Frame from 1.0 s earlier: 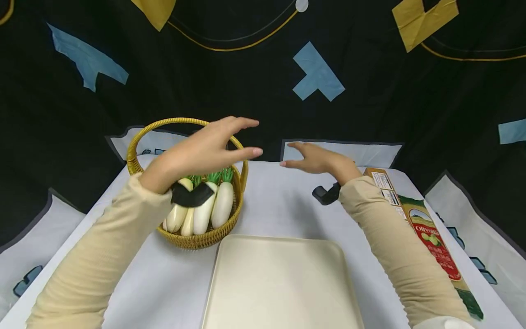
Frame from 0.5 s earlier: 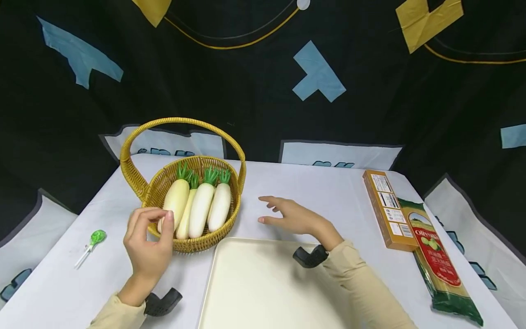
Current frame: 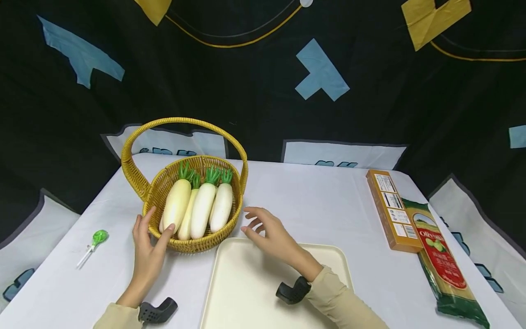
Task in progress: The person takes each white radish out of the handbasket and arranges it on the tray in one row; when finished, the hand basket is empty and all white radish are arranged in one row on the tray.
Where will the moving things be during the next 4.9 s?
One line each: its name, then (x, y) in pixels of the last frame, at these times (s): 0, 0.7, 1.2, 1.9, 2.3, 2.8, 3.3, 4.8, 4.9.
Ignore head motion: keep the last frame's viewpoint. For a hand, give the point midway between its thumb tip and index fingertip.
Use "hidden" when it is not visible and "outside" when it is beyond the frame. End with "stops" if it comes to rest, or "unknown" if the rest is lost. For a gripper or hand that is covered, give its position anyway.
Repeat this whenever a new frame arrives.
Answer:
white radish with green top: (221, 207) (218, 208) (216, 208) (215, 208) (222, 218) (239, 281) (229, 299) stops
right hand: (237, 217) (210, 186) (209, 190) (203, 197) (211, 207) (226, 269) (214, 295) (227, 215) (222, 204)

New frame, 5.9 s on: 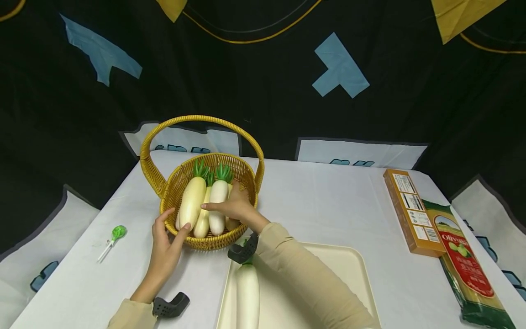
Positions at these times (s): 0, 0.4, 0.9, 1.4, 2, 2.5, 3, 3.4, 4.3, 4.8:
white radish with green top: (217, 207) (217, 206) (216, 206) (217, 206) (223, 194) (229, 202) (273, 272) (272, 296) (264, 297) (265, 298)
right hand: (216, 191) (216, 191) (208, 190) (207, 194) (217, 183) (225, 190) (263, 260) (263, 293) (261, 298) (260, 226)

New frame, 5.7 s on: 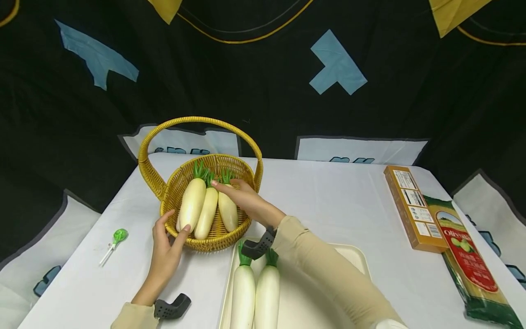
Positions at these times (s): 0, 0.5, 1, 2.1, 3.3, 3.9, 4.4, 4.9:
cream-yellow radish with green top: (228, 207) (228, 207) (224, 208) (218, 205) (247, 215) (289, 267) (296, 296) (296, 300)
right hand: (218, 183) (213, 189) (213, 188) (208, 195) (245, 209) (283, 264) (289, 297) (289, 303)

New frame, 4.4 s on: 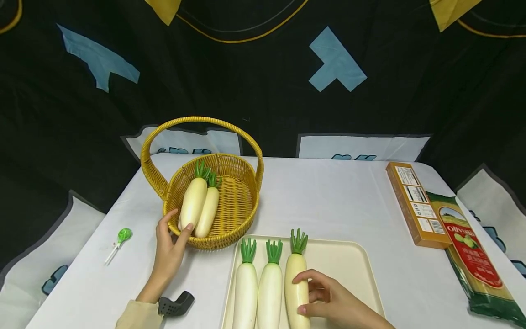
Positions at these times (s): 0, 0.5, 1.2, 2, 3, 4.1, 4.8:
cream-yellow radish with green top: (297, 292) (296, 295) (297, 297) (298, 299) (304, 303) stops
right hand: (291, 294) (291, 299) (288, 290) (292, 273) (227, 191) (193, 192) (183, 192)

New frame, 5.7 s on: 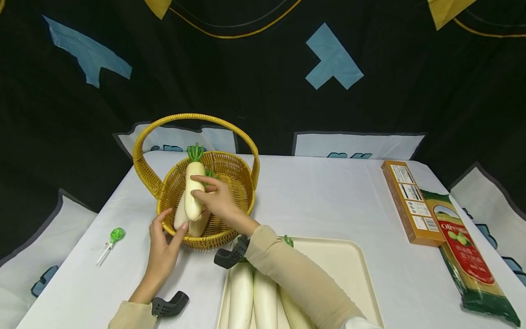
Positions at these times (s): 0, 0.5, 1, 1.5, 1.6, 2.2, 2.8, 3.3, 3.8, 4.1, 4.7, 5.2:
cream-yellow radish with green top: (194, 190) (216, 196) (298, 242) (317, 290) (318, 292) (317, 296) (318, 297) (323, 315) stops
right hand: (186, 184) (210, 190) (288, 235) (307, 284) (307, 288) (303, 298) (308, 293) (303, 262) (251, 207) (225, 190) (205, 195) (197, 208)

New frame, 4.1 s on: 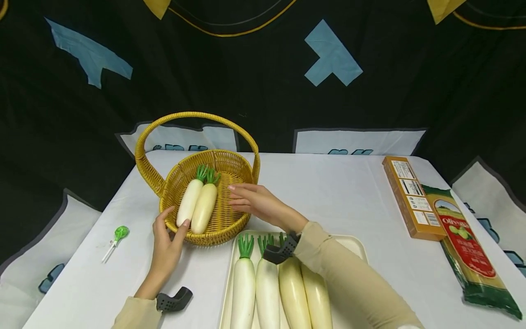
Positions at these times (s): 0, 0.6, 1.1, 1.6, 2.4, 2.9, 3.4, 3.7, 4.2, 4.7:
cream-yellow radish with green top: (204, 208) (204, 208) (204, 209) (202, 208) (207, 206) (205, 202) (208, 191) (217, 197) (299, 242) (343, 279)
right hand: (226, 187) (207, 193) (199, 206) (193, 209) (198, 192) (199, 187) (206, 177) (214, 182) (293, 224) (331, 265)

